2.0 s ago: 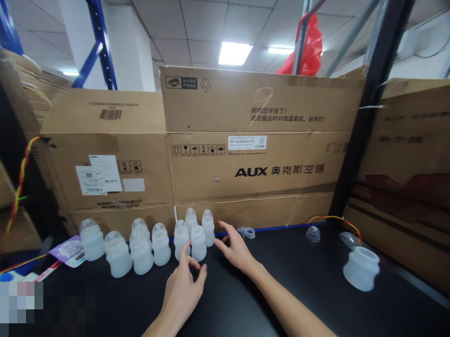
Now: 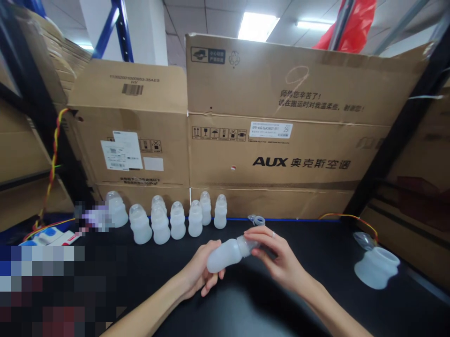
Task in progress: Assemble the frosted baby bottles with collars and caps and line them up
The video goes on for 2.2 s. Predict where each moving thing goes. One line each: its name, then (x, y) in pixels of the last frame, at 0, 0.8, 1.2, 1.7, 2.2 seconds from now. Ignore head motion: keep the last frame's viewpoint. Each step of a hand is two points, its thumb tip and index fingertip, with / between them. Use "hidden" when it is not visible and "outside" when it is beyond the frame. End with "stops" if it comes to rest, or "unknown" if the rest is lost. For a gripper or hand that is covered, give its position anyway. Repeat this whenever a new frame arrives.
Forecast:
small frosted baby bottle: (228, 255) (224, 248) (211, 233) (215, 227) (215, 227)
clear dome bottle cap: (252, 242) (229, 236) (211, 219) (215, 212) (215, 212)
left hand: (220, 239)/(225, 263) (227, 259)/(230, 245) (217, 243)/(212, 233) (210, 241)/(208, 239) (220, 257)/(226, 255)
right hand: (253, 250)/(245, 241) (235, 263)/(234, 243) (239, 257)/(250, 276) (228, 267)/(226, 271) (234, 267)/(226, 255)

